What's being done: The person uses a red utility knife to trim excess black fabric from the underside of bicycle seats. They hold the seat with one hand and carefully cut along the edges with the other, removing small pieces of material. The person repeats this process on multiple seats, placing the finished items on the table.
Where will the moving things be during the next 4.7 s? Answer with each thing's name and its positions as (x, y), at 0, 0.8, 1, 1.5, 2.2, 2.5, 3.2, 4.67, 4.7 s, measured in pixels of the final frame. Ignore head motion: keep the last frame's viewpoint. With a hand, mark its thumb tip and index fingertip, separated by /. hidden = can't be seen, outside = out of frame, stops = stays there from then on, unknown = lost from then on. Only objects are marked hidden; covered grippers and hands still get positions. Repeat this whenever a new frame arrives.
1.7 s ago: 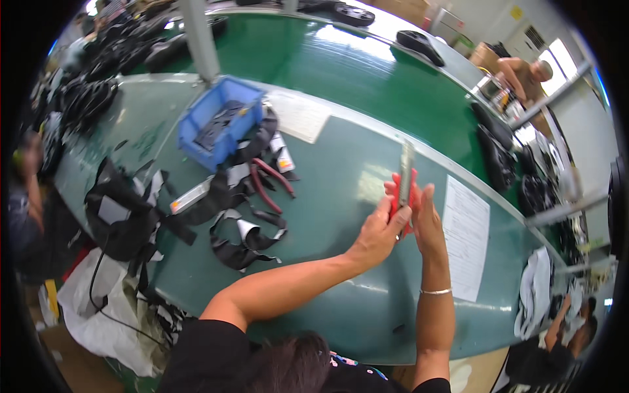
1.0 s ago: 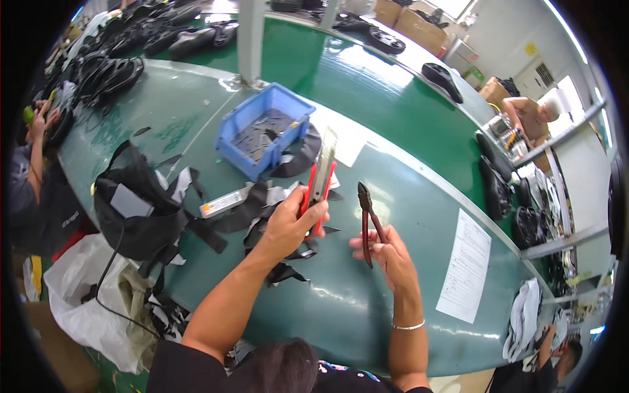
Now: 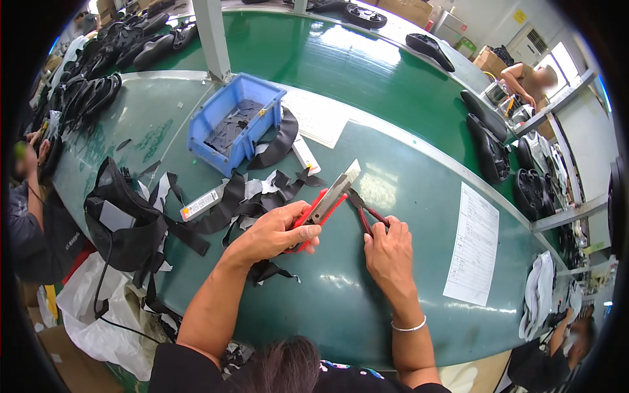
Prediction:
red utility knife: (322, 207) (326, 212) (326, 211) (327, 213) (256, 175) (354, 204) (469, 111) (533, 239) (536, 235)
red-handled cutting pliers: (366, 213) (373, 225) (374, 225) (371, 225) (304, 158) (320, 183) stops
black bicycle seat: (489, 149) (489, 149) (489, 149) (489, 149) (489, 149) (489, 149) (470, 122) (464, 307) (464, 307)
black bicycle seat: (486, 115) (486, 115) (486, 115) (486, 115) (486, 115) (486, 115) (455, 91) (489, 273) (489, 273)
black bicycle seat: (527, 195) (527, 195) (527, 195) (527, 195) (527, 195) (527, 195) (527, 195) (515, 218) (514, 220)
black bicycle seat: (543, 193) (543, 193) (543, 193) (543, 193) (543, 193) (543, 193) (543, 193) (535, 218) (536, 217)
left hand: (323, 229)/(319, 227) (323, 232)/(314, 234) (324, 233)/(314, 234) (324, 233)/(315, 236) (256, 185)/(279, 175) (346, 213)/(349, 187) (441, 136)/(430, 113) (493, 221)/(485, 219) (492, 226)/(486, 224)
right hand: (366, 237)/(378, 231) (365, 241)/(368, 230) (364, 242)/(367, 230) (361, 245)/(367, 252) (295, 164)/(310, 156) (358, 209)/(360, 192) (464, 100)/(466, 99) (531, 247)/(529, 239) (537, 241)/(535, 234)

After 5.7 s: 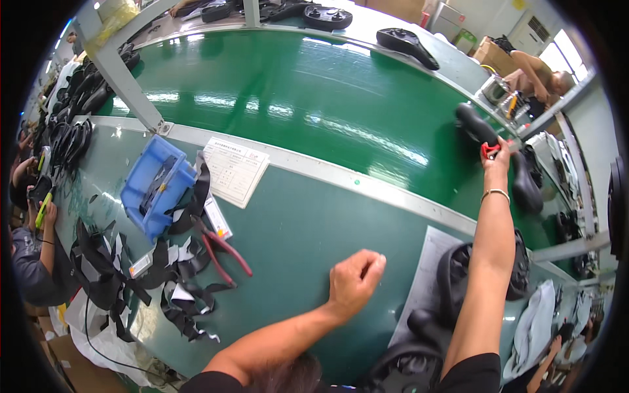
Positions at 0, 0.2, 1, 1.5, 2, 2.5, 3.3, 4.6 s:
red utility knife: (490, 150) (484, 136) (283, 366) (303, 389) (258, 350) (275, 366) (280, 371) (281, 382)
black bicycle seat: (479, 128) (446, 142) (220, 353) (221, 357) (225, 369) (222, 372) (207, 375) (215, 339)
black fabric strip: hidden hidden hidden hidden (207, 350) (223, 368) (186, 357) (229, 307)
left hand: (378, 258)/(376, 263) (349, 240)/(356, 236) (209, 327)/(217, 307) (206, 335)/(209, 315) (210, 349)/(193, 338) (230, 364)/(226, 363) (139, 329)/(160, 351) (214, 286)/(215, 283)
right hand: (497, 134)/(495, 134) (473, 147)/(472, 129) (303, 381)/(286, 373) (300, 392)/(300, 382) (250, 364)/(256, 342) (300, 386)/(277, 372) (285, 392)/(286, 376) outside/(283, 375)

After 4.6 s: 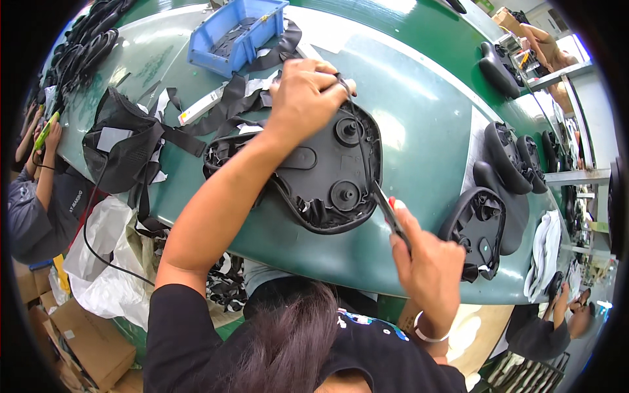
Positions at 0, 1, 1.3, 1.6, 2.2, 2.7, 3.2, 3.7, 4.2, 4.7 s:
red utility knife: (390, 214) (403, 221) (397, 276) (411, 219) (491, 75) (460, 112) (483, 54) (534, 125) (416, 206) (382, 235)
black bicycle seat: (310, 169) (327, 223) outside stops
black bicycle seat: (499, 71) (499, 71) (499, 71) (499, 71) (474, 43) (435, 60) (432, 103) (419, 122) (321, 195) (310, 203)
black bicycle seat: hidden (497, 51) (497, 51) (497, 51) (497, 51) (497, 51) (476, 34) (469, 99) stops
black fabric strip: (352, 110) (368, 151) (286, 144) (229, 173) (356, 169) (356, 169) (356, 169) (356, 169) hidden hidden
left hand: (342, 84)/(332, 92) (388, 137)/(367, 155) (164, 62)/(191, 81) (297, 144)/(281, 131) (399, 154)/(405, 149) (356, 43)/(358, 50) (395, 116)/(397, 98) (376, 106)/(383, 93) (316, 144)/(317, 147) (298, 142)/(295, 152)
right hand: (398, 236)/(398, 197) (416, 246)/(411, 212) (386, 296)/(400, 263) (383, 244)/(413, 211) (484, 68)/(489, 68) (474, 103)/(467, 91) (475, 45)/(480, 47) (522, 130)/(523, 127) (407, 221)/(417, 194) (380, 259)/(391, 223)

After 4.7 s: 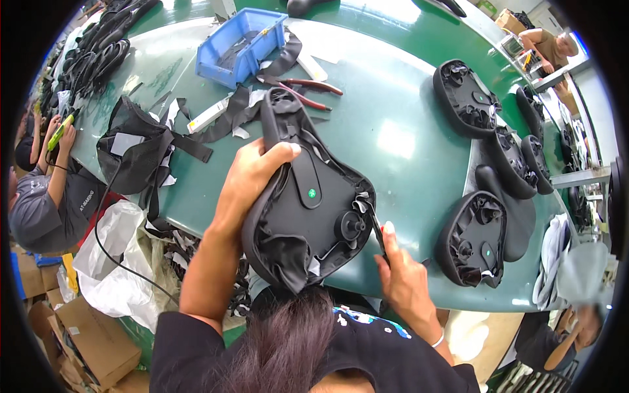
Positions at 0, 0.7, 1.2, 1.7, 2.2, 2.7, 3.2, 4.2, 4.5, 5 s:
red utility knife: (379, 238) (349, 191) (400, 172) (359, 171) (355, 153) (398, 174) (373, 189) (367, 203) (354, 177) (394, 225)
black bicycle seat: (306, 204) (294, 224) (297, 213) (297, 213) (293, 214) (294, 206) (294, 203) (287, 192) (297, 237) (314, 240)
black fabric strip: hidden hidden hidden hidden hidden hidden (340, 156) (307, 126) (274, 159) (344, 183)
left hand: (292, 146)/(291, 156) (254, 189)/(254, 187) (258, 185)/(219, 162) (209, 107)/(223, 114) (306, 149)/(282, 168) (347, 165)/(330, 155) (337, 158)/(320, 162) (297, 107)/(293, 110) (264, 141)/(284, 172) (342, 171)/(326, 174)
right hand: (379, 262)/(388, 225) (361, 212)/(358, 166) (381, 188)/(394, 160) (353, 190)/(369, 159) (354, 180)/(362, 154) (386, 194)/(398, 159) (383, 211)/(371, 171) (387, 229)/(379, 188) (388, 186)/(362, 163) (409, 248)/(396, 210)

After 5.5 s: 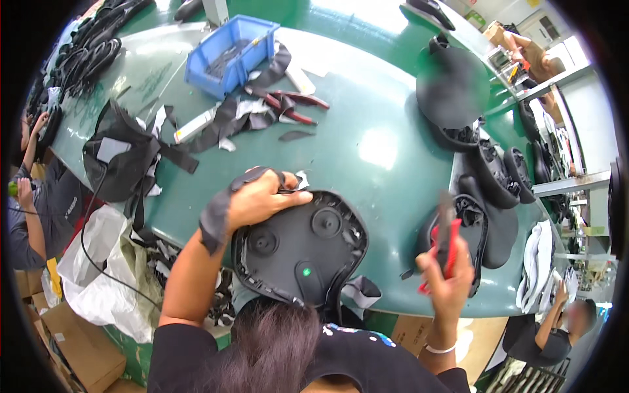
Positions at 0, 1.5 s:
red utility knife: (443, 244) (408, 183)
black bicycle seat: (447, 61) (341, 176)
left hand: (303, 193)/(289, 184) (335, 145)/(330, 138)
right hand: (423, 256)/(440, 231) (394, 208)/(404, 180)

